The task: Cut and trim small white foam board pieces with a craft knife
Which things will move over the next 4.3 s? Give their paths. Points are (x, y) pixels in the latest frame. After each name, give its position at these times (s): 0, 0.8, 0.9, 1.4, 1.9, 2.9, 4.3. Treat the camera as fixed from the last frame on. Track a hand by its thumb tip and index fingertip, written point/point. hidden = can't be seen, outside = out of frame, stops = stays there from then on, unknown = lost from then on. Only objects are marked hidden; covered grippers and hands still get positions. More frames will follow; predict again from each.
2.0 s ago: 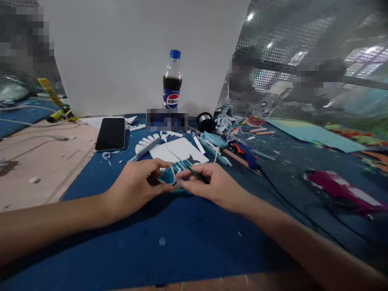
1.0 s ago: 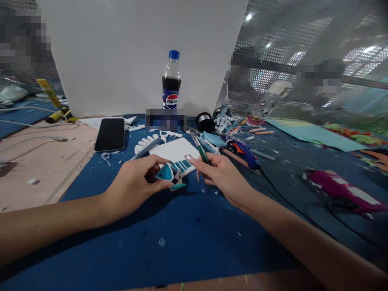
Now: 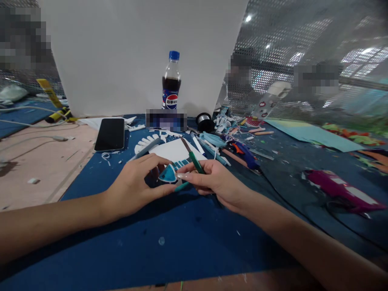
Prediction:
left hand: (173, 182)/(170, 168) (169, 178)/(176, 165) (171, 179)/(175, 164) (170, 183)/(162, 172) (171, 180)/(156, 174) (169, 177)/(174, 155) (171, 180)/(162, 175)
right hand: (180, 174)/(179, 176) (184, 171)/(186, 172) (183, 172)/(184, 173) (182, 177)/(178, 175) (182, 179)/(173, 178) (180, 174)/(178, 175) (193, 162)/(176, 164)

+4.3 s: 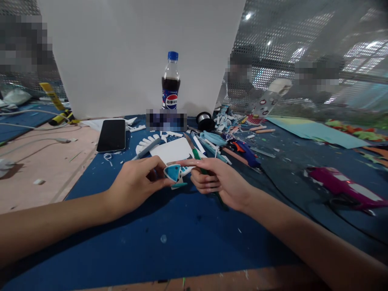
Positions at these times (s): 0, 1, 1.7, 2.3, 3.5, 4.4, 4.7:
teal and white triangular foam piece: (173, 172) (184, 206) (165, 165) (171, 166) (169, 167) stops
green craft knife: (199, 160) (212, 146) (207, 160) (202, 163) stops
white foam board with cutouts: (175, 152) (178, 155) (174, 179) (171, 177) stops
white marker pen with blue end: (199, 145) (199, 145) (199, 145) (199, 145) (212, 142) (205, 191) (200, 198)
left hand: (172, 179)/(163, 174) (182, 219)/(187, 197) (169, 168)/(163, 166) (170, 172)/(174, 160) (163, 168)/(169, 142) (171, 193)/(164, 194) (158, 198)/(159, 197)
right hand: (193, 161)/(176, 163) (205, 146)/(197, 149) (197, 155)/(196, 164) (223, 136)/(221, 134) (216, 145)/(207, 142) (207, 181)/(205, 214) (208, 186)/(204, 222)

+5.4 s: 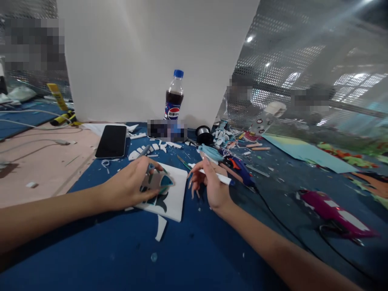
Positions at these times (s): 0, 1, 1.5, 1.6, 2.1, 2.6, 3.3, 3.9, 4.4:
white marker pen with blue end: (211, 174) (195, 169) (191, 170) (192, 171) stops
left hand: (161, 187)/(159, 171) (145, 200)/(153, 194) (147, 200)/(149, 197) (147, 199)/(149, 197) (148, 196)/(151, 196) (148, 195)/(150, 196) stops
right hand: (203, 158)/(193, 172) (183, 165)/(190, 171) (179, 166)/(187, 173) stops

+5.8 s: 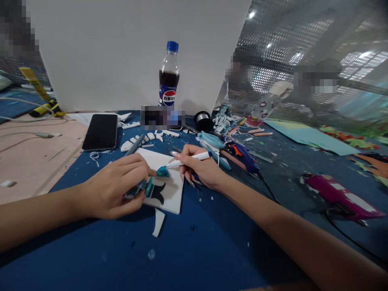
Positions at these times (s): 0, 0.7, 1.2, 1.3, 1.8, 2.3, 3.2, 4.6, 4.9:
left hand: (143, 186)/(143, 190) (144, 186)/(144, 190) (143, 186)/(143, 191) (143, 186)/(143, 191) (142, 188)/(141, 193) (137, 193)/(136, 199) stops
right hand: (177, 154)/(185, 163) (175, 153)/(184, 163) (175, 154)/(188, 162) (176, 153)/(186, 162) (176, 153)/(190, 162) (172, 156)/(183, 167) stops

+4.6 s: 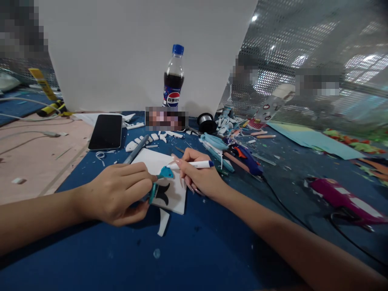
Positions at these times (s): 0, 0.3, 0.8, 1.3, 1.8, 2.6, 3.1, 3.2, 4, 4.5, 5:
teal and white triangular foam piece: (167, 172) (167, 172) (167, 172) (167, 172) (167, 172) (165, 172) (162, 167) stops
white marker pen with blue end: (192, 165) (191, 165) (193, 166) (189, 169) (188, 169) (199, 164) (199, 160) (201, 158) (184, 159) stops
left hand: (145, 194)/(141, 200) (146, 193)/(143, 200) (144, 195)/(142, 201) (145, 202)/(145, 205) (146, 201)/(146, 204) (145, 189)/(146, 190) (144, 189)/(147, 188) (145, 181)/(148, 177) (145, 179)/(151, 174) stops
right hand: (175, 159)/(188, 168) (175, 159)/(188, 169) (177, 158)/(189, 168) (173, 163)/(184, 172) (172, 164)/(182, 173) (184, 156)/(179, 160) (187, 149)/(182, 155) (193, 145)/(184, 153) (171, 159)/(177, 165) stops

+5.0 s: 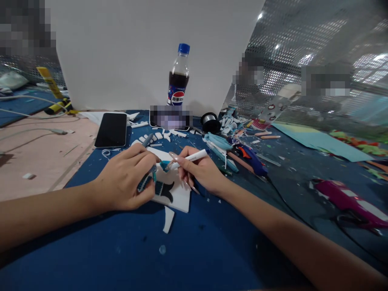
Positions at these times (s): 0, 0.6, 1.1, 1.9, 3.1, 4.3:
white marker pen with blue end: (189, 159) (190, 159) (189, 159) (192, 159) (200, 152) (207, 168)
small marker cap: hidden hidden hidden hidden (141, 150) (159, 167)
left hand: (153, 176)/(156, 172) (153, 176)/(156, 171) (153, 176)/(154, 172) (153, 176)/(155, 173) (148, 161)/(144, 155) (152, 164)/(159, 169)
right hand: (177, 157)/(182, 163) (177, 156)/(182, 164) (178, 156)/(183, 164) (179, 155)/(185, 164) (200, 142)/(190, 151) (203, 162)/(201, 170)

